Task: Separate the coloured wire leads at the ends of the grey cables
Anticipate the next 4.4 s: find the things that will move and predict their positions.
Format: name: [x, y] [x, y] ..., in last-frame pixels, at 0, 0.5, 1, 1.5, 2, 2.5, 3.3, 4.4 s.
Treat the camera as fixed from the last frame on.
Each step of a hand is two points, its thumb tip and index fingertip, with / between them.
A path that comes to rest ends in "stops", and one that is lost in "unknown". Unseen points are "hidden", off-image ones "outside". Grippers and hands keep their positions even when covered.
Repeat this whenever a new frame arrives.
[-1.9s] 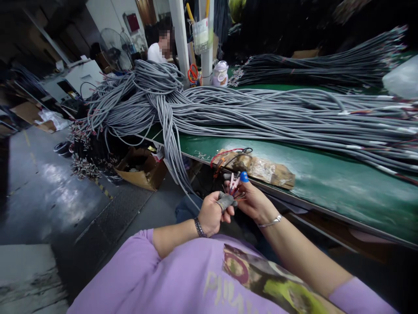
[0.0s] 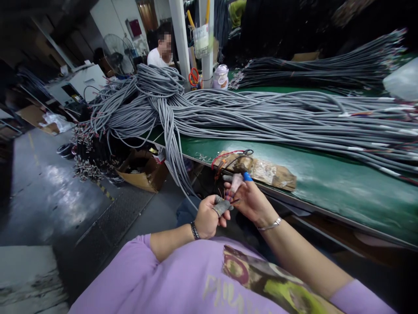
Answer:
left hand: [231, 199]/[225, 207] [228, 194]/[224, 203] [233, 196]/[227, 205] [230, 198]/[225, 207] [245, 222]/[235, 221] [237, 207]/[234, 215] [227, 201]/[224, 208] [236, 201]/[232, 203]
right hand: [241, 172]/[231, 181] [237, 176]/[232, 182] [238, 176]/[233, 183] [241, 177]/[232, 186] [229, 210]/[238, 214] [238, 209]/[237, 207] [228, 201]/[232, 206] [243, 174]/[232, 185]

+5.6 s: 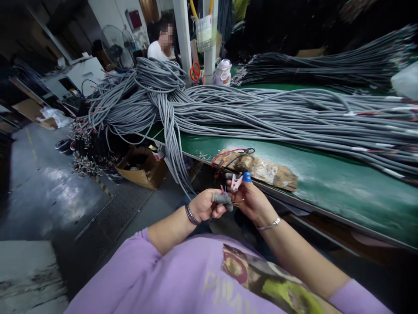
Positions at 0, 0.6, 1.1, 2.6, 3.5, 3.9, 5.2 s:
left hand: [230, 200]/[229, 201] [233, 202]/[228, 207] [235, 197]/[231, 203] [241, 214]/[234, 221] [226, 199]/[226, 209] [234, 196]/[234, 205] [233, 194]/[233, 204]
right hand: [244, 172]/[233, 181] [243, 173]/[234, 181] [241, 173]/[233, 180] [231, 205]/[233, 208] [229, 201]/[232, 205] [247, 172]/[234, 184] [243, 174]/[232, 184]

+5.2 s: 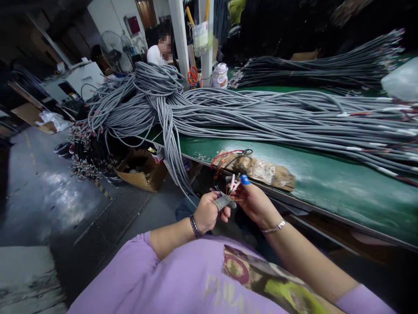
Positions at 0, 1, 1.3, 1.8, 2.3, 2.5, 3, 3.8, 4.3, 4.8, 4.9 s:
left hand: [232, 195]/[232, 205] [230, 195]/[229, 204] [232, 195]/[231, 203] [231, 199]/[230, 207] [241, 218]/[234, 224] [230, 202]/[228, 210] [236, 211]/[233, 220] [235, 196]/[239, 206] [234, 200]/[236, 208] [231, 194]/[233, 201] [232, 195]/[233, 201]
right hand: [241, 175]/[231, 185] [239, 175]/[231, 182] [239, 175]/[232, 182] [242, 179]/[231, 189] [228, 208]/[233, 212] [236, 200]/[234, 202] [227, 203]/[231, 208] [239, 173]/[232, 182] [244, 173]/[233, 184] [244, 176]/[235, 186] [242, 174]/[232, 183]

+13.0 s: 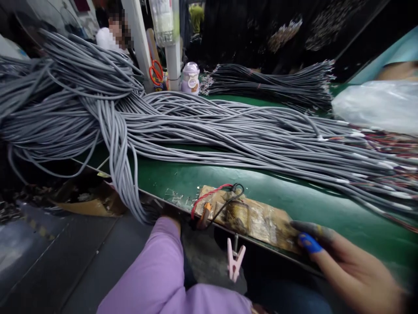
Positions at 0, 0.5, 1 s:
right hand: [303, 240]/[293, 227] [304, 246]/[289, 229] [314, 255]/[296, 235]

